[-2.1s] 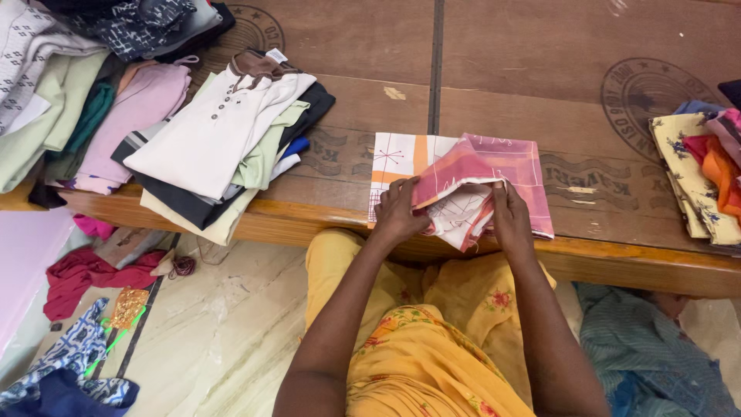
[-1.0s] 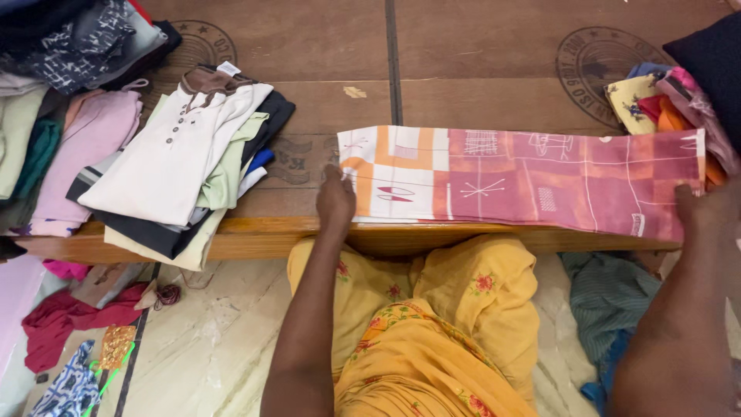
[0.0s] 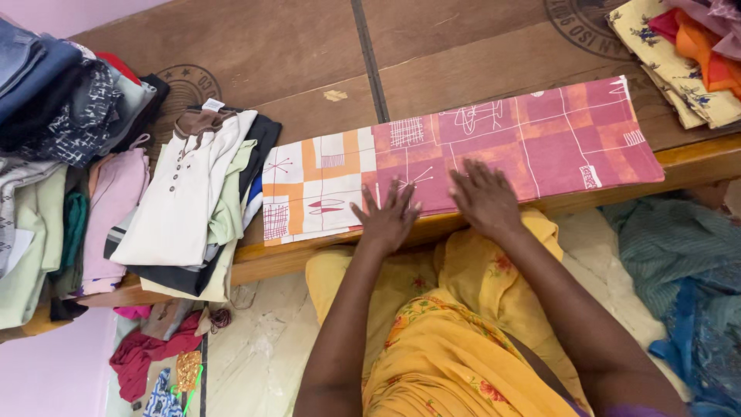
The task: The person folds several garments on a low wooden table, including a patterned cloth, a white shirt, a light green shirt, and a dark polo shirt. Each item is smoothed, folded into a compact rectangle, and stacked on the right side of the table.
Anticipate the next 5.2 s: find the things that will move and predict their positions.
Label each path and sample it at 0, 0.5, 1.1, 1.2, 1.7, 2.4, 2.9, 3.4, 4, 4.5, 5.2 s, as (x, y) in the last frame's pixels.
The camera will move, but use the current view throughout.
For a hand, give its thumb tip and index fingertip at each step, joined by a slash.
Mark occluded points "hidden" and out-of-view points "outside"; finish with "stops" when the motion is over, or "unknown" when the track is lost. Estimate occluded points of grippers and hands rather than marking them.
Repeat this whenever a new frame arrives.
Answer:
pink, white and orange patterned cloth: (457, 160) (457, 161) (464, 154) (462, 157) (464, 161) (452, 118) (459, 119) (460, 126) (461, 137) (498, 140) (487, 150)
left hand: (419, 206)/(409, 183) (339, 227)/(336, 213) (336, 184)/(330, 178) (341, 198)/(331, 176) (290, 129)/(280, 120) (355, 171)/(338, 148) (310, 197)/(286, 178) (363, 221)/(344, 196) (373, 225)/(377, 216) (413, 247)/(411, 243) (336, 139)/(318, 118)
right hand: (454, 193)/(455, 169) (586, 187)/(587, 168) (601, 139)/(612, 137) (595, 147)/(604, 131) (583, 118)/(581, 102) (485, 133)/(494, 106) (590, 130)/(597, 109) (517, 174)/(527, 143) (510, 206)/(496, 186) (618, 196)/(604, 181) (485, 165)/(495, 138)

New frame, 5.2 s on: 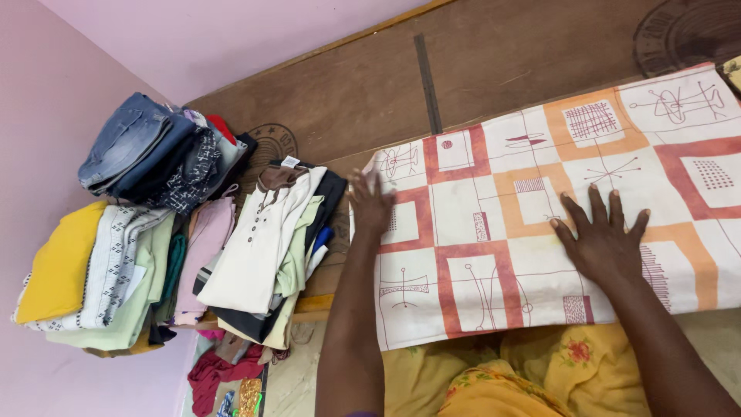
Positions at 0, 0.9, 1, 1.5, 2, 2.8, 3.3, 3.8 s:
pink, white and orange patterned cloth: (556, 208) (551, 214) (548, 215) (552, 220) (547, 216) stops
left hand: (393, 191)/(377, 170) (417, 176)/(403, 156) (403, 176)/(388, 157) (399, 200)/(375, 179) (469, 231)/(462, 202) (448, 236)/(443, 232) (443, 234)/(436, 234) (366, 255)/(340, 244)
right hand: (553, 225)/(565, 195) (562, 145)/(569, 120) (593, 138)/(604, 113) (632, 174)/(666, 145) (600, 202)/(613, 171) (598, 213)/(617, 187) (599, 213)/(619, 187) (728, 220)/outside

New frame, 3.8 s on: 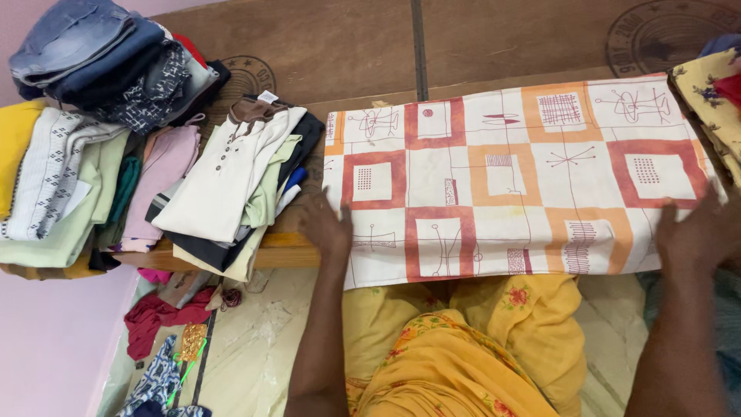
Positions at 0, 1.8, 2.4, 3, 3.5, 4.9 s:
pink, white and orange patterned cloth: (521, 180) (498, 150) (500, 148) (500, 149) (490, 156) (500, 178)
left hand: (349, 205)/(324, 191) (354, 129)/(343, 121) (424, 147)/(413, 128) (372, 139)/(354, 120) (422, 134)/(414, 115) (392, 192)/(375, 176)
right hand: (664, 204)/(705, 191) (611, 105)/(634, 92) (510, 141)/(519, 121) (586, 122)/(607, 103) (503, 121)/(511, 101) (669, 191)/(737, 186)

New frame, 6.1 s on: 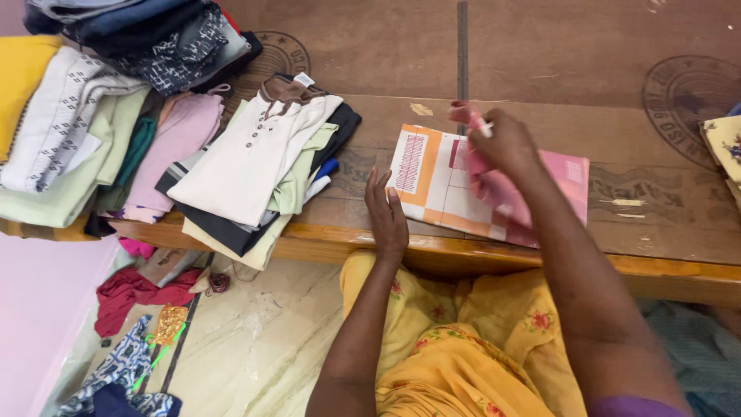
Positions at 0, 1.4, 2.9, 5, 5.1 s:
pink, white and orange patterned cloth: (492, 185) (465, 191) (465, 190) outside outside
left hand: (391, 189)/(389, 172) (428, 203)/(414, 180) (394, 182)/(382, 163) (394, 184)/(386, 161) (395, 184)/(391, 162)
right hand: (474, 134)/(485, 124) (557, 190)/(568, 172) (535, 214)/(545, 220) unknown

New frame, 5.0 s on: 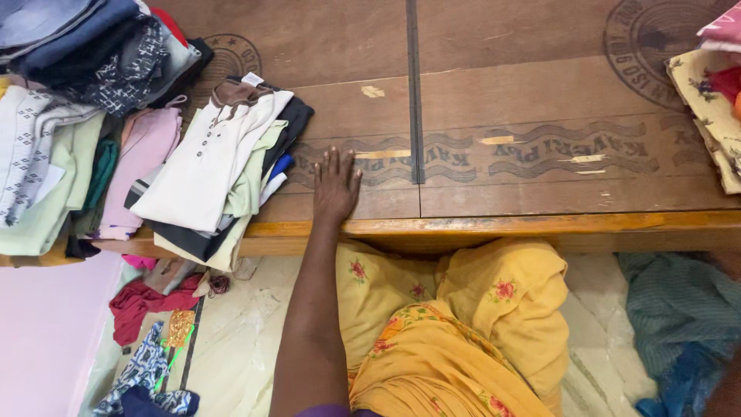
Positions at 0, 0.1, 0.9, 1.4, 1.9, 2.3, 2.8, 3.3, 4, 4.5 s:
white shirt with brown collar: (205, 160) (205, 160) (205, 160) (205, 160) (205, 160) (205, 160) (205, 160) (223, 150) (224, 140) (361, 61)
left hand: (359, 173)/(348, 151) (360, 173)/(352, 152) (434, 160)/(424, 133) (419, 156)/(420, 134) (429, 174)/(418, 146) (381, 158)/(375, 134) (240, 201)/(205, 182) (176, 204)/(160, 209) (178, 157)/(165, 151) outside

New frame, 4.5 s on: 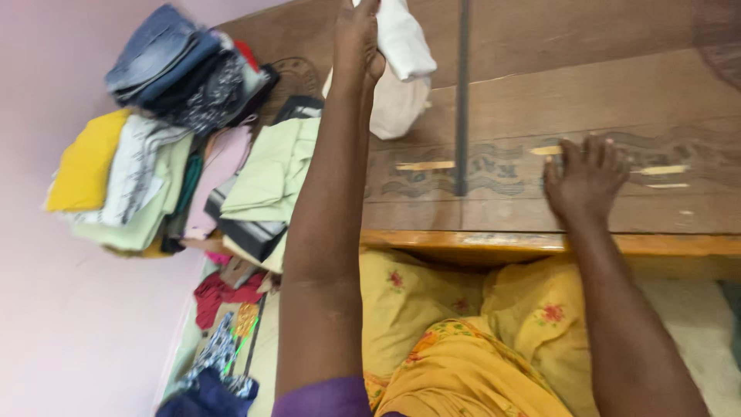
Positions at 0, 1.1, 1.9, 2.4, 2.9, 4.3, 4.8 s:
white shirt with brown collar: (391, 67) (479, 157) (480, 170) (495, 157) (493, 165) (489, 167) (504, 170)
left hand: outside (438, 174)/(431, 142) (535, 177)/(504, 127) (455, 99)/(452, 88) (515, 155)/(497, 116) (329, 178)/(313, 174) (452, 210)/(458, 193)
right hand: (546, 160)/(565, 141) (560, 158)/(590, 156) (556, 114)/(566, 107) (562, 124)/(573, 125) (524, 123)/(526, 108) (688, 149)/(735, 129) (474, 208)/(481, 185)

